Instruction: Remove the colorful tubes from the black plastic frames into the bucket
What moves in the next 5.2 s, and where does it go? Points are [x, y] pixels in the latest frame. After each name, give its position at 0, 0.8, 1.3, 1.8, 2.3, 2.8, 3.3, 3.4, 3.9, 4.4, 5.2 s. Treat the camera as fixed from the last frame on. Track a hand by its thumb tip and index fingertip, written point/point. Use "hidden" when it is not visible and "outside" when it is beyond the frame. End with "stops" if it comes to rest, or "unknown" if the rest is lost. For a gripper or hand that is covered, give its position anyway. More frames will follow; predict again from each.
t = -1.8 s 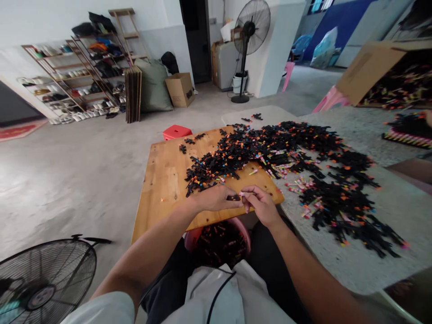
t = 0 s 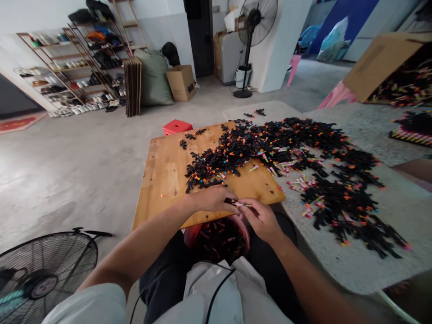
black plastic frame: [230, 202] [237, 201] [237, 201] [234, 204] [233, 208] [230, 214] [229, 214] [227, 214] hidden hidden hidden
colorful tube: [240, 205] [247, 199] [246, 199] [243, 203] [242, 207] [240, 218] [237, 214] [236, 215] hidden hidden hidden
colorful tube: [254, 168] [254, 168] [254, 168] [254, 168] [254, 168] [254, 168] [254, 168] [254, 168] [254, 168] [244, 178] [222, 198]
left hand: [241, 214]/[239, 209] [247, 209]/[240, 203] [247, 213]/[239, 205] [245, 215]/[239, 211] [243, 219]/[237, 217] [241, 222]/[240, 217] [240, 222]/[235, 220] [238, 222]/[233, 221] [222, 195]/[225, 190] unknown
right hand: [243, 207]/[239, 203] [253, 197]/[247, 199] [250, 198]/[245, 198] [246, 204]/[242, 205] [245, 205]/[242, 208] [243, 213]/[239, 221] [240, 213]/[236, 215] [238, 216]/[234, 217] [249, 189]/[247, 192] [253, 174]/[253, 170] [224, 199]/[220, 193]

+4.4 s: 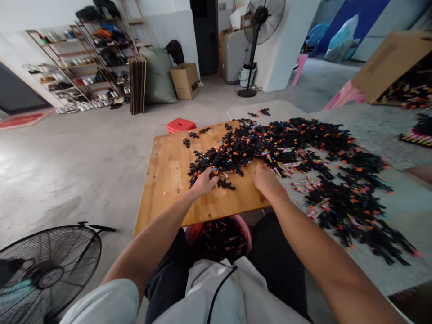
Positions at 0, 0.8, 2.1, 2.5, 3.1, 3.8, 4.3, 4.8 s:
colorful tube: [248, 178] [226, 198] [223, 201] hidden hidden hidden hidden hidden
black plastic frame: [227, 185] [227, 185] [227, 185] [227, 185] [226, 191] [220, 191] [217, 193] [221, 194]
right hand: [256, 175]/[256, 171] [228, 199]/[223, 193] [224, 203]/[220, 203] [237, 228]/[234, 227] [264, 164]/[265, 162] [252, 165]/[249, 161] [251, 165]/[247, 162] [235, 186]/[235, 186]

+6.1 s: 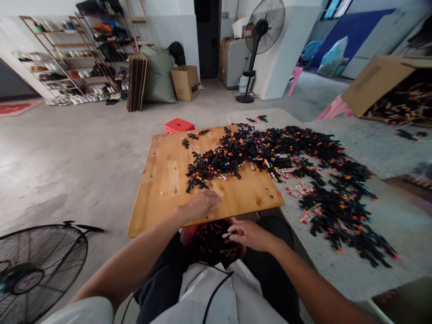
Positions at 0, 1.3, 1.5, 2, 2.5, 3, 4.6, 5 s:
black plastic frame: hidden [209, 184] [220, 190] [227, 189] [228, 194] hidden hidden hidden
colorful tube: hidden [225, 196] [237, 189] [241, 188] [241, 191] [230, 213] hidden hidden
black plastic frame: hidden hidden hidden hidden hidden hidden [190, 189] [202, 184]
left hand: [218, 207]/[222, 205] [208, 172]/[212, 175] [225, 178]/[226, 175] [237, 191]/[240, 192] [236, 199]/[234, 204] [221, 208]/[221, 207] [192, 178]/[191, 181] [193, 172]/[197, 176]
right hand: [231, 233]/[229, 234] [224, 196]/[225, 198] [235, 189]/[236, 189] [243, 187]/[243, 187] [240, 191]/[240, 190] [230, 214]/[228, 215] unknown

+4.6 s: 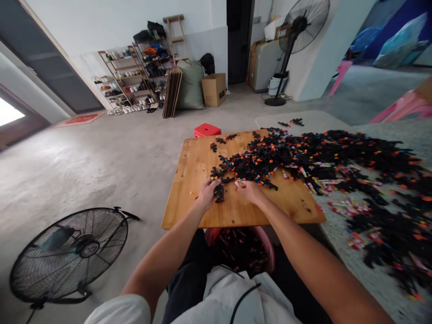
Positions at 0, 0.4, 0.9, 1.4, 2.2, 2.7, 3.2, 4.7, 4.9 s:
black plastic frame: [219, 191] [231, 187] [236, 189] [238, 192] [240, 199] hidden hidden hidden hidden
colorful tube: hidden [244, 196] [249, 201] [252, 203] [255, 203] hidden hidden hidden hidden
black plastic frame: hidden [202, 199] [202, 199] [202, 199] [202, 199] [204, 195] [210, 205] [227, 193] [228, 194]
left hand: [221, 180]/[220, 183] [223, 174]/[227, 179] [227, 176]/[229, 180] [232, 179]/[230, 185] [230, 189]/[236, 195] [208, 197]/[206, 194] [214, 195]/[209, 196] [223, 178]/[221, 181] [223, 178]/[221, 181]

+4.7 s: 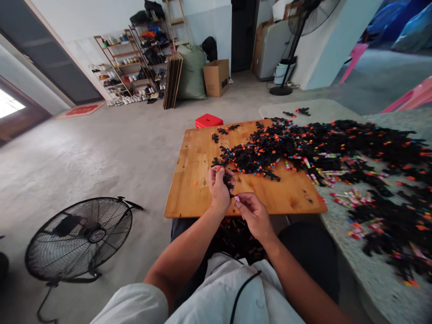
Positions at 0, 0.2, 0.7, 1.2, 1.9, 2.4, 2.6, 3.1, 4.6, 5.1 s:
black plastic frame: [227, 182] [228, 183] [231, 184] [235, 186] [235, 187] [235, 186] [234, 186] [234, 187] hidden hidden
black plastic frame: hidden hidden hidden hidden hidden hidden hidden hidden [222, 194] [222, 183]
left hand: [223, 167]/[221, 171] [223, 167]/[221, 171] [226, 167]/[223, 171] [233, 169]/[230, 173] [227, 169]/[226, 173] [226, 172]/[225, 175] [225, 172]/[225, 176] [226, 172]/[224, 176] [220, 196]/[226, 192] [228, 184]/[227, 187]
right hand: [237, 202]/[236, 198] [238, 205]/[236, 201] [240, 205]/[238, 203] [246, 201]/[244, 200] [249, 199]/[243, 200] [248, 199]/[243, 201] [248, 201]/[243, 202] [249, 201]/[243, 202] [256, 182]/[253, 184] [289, 167]/[290, 169]

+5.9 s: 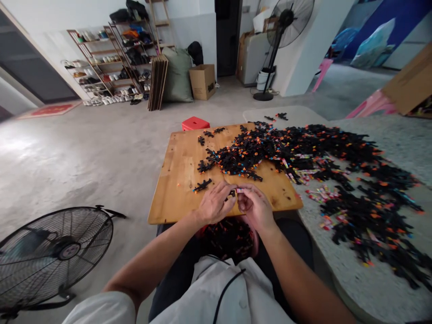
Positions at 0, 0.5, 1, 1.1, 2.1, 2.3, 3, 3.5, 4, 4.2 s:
black plastic frame: [231, 193] [232, 197] [234, 202] [233, 204] hidden hidden hidden hidden hidden hidden
colorful tube: [240, 190] [245, 196] [247, 200] [243, 202] hidden hidden hidden hidden hidden hidden
black plastic frame: [203, 185] [203, 185] [203, 185] [203, 185] [212, 181] [208, 183] [221, 180] [235, 198] [236, 197] [239, 203]
colorful tube: hidden hidden hidden hidden hidden hidden [241, 187] [244, 193] [244, 197] [244, 205]
left hand: [233, 197]/[241, 190] [238, 200]/[241, 197] [241, 205]/[242, 208] [241, 208]/[240, 213] [212, 189]/[214, 186] [210, 184]/[212, 185] [230, 182]/[233, 183] [243, 204]/[242, 200] [242, 203]/[240, 198] [244, 212]/[243, 199]
right hand: [244, 190]/[241, 189] [247, 196]/[245, 196] [246, 199]/[244, 201] [244, 199]/[244, 202] [267, 166]/[263, 165] [262, 165]/[258, 164] [242, 190]/[238, 188] [246, 194]/[240, 192] [246, 198]/[239, 195] [247, 207]/[240, 206]

